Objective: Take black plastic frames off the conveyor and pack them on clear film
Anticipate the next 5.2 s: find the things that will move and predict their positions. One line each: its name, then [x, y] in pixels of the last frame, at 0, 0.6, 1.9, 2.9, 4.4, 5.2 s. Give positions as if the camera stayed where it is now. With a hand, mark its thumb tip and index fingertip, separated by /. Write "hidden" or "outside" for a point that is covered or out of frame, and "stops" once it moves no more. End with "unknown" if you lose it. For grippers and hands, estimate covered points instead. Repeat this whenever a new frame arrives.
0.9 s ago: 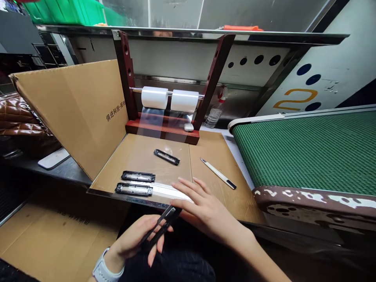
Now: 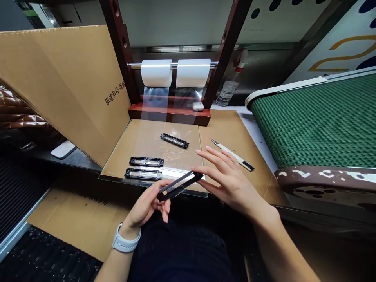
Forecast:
black plastic frame: [179, 186] [171, 186] [171, 188] [174, 191] [261, 251] outside
left hand: [161, 185]/[174, 184] [162, 194]/[160, 176] [161, 191]/[163, 177] [165, 196]/[165, 179] unknown
right hand: [202, 175]/[193, 170] [192, 187]/[189, 178] [189, 194]/[189, 183] [193, 198]/[194, 187] [270, 274]/[279, 264] outside

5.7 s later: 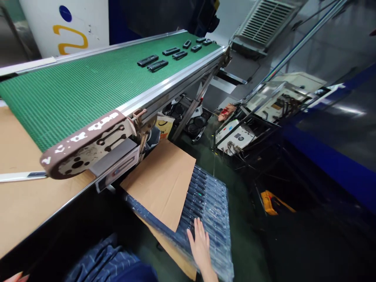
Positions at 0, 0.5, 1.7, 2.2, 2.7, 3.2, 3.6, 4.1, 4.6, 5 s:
white utility knife: [18, 177] [18, 177] [7, 178] outside hidden hidden hidden outside outside outside
right hand: [191, 229]/[195, 218] [88, 232]/[87, 216] [8, 180]/[24, 171] outside unknown

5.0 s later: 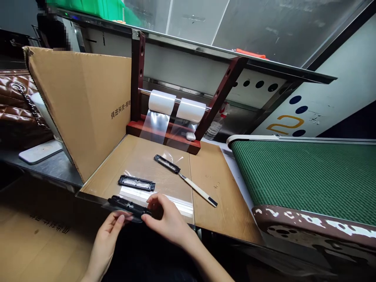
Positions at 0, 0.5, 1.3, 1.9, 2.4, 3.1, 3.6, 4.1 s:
black plastic frame: [130, 208] [126, 229] [135, 229] [135, 243] [138, 270] [159, 216] [161, 214] [164, 220]
left hand: [124, 215]/[126, 214] [114, 223]/[116, 209] [118, 217]/[123, 205] [130, 225]/[142, 218] [145, 252]/[155, 255] [155, 224]/[166, 209] [152, 215]/[162, 208] [153, 220]/[164, 212]
right hand: [145, 216]/[148, 206] [146, 248]/[149, 237] [155, 253]/[157, 247] [159, 278]/[164, 252] [159, 252]/[149, 238] [179, 225]/[177, 216] [176, 230]/[177, 205] [172, 228]/[171, 213]

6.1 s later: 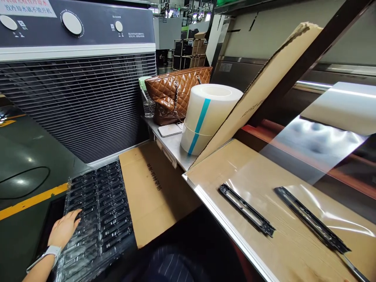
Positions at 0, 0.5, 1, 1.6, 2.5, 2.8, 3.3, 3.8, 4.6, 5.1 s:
black plastic frame: [246, 210] [246, 210] [246, 210] [244, 206] [261, 212] [269, 213] [258, 211] [252, 206] [254, 205] [249, 202]
wide clear film strip: [300, 153] [300, 153] [300, 153] [300, 153] [287, 165] [289, 164] [285, 163] [282, 162] stops

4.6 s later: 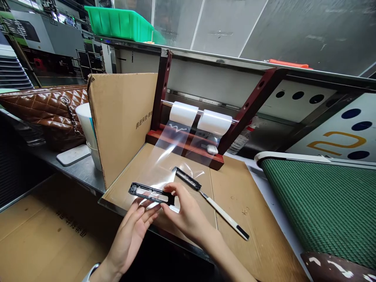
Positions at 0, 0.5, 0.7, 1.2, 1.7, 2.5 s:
left hand: [144, 203]/[148, 195] [151, 204]/[148, 188] [151, 203]/[150, 190] [140, 203]/[140, 187] [137, 186]/[139, 180] [143, 189]/[142, 175]
right hand: [168, 203]/[165, 191] [166, 209]/[163, 191] [167, 210]/[160, 191] [170, 206]/[162, 189] [170, 206]/[163, 189] [161, 207]/[157, 189]

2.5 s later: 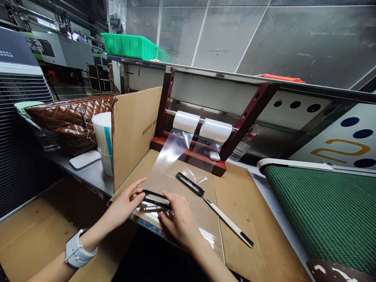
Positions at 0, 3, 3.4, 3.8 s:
black plastic frame: [156, 199] [145, 211] stops
black plastic frame: [190, 184] [193, 183] [201, 194] [208, 199]
wide clear film strip: [170, 157] [176, 150] stops
narrow clear film strip: [204, 156] [209, 158] [213, 163] [220, 168]
right hand: [165, 211]/[162, 193] [190, 184]/[192, 177] [206, 200]/[204, 185] [210, 205]/[209, 190]

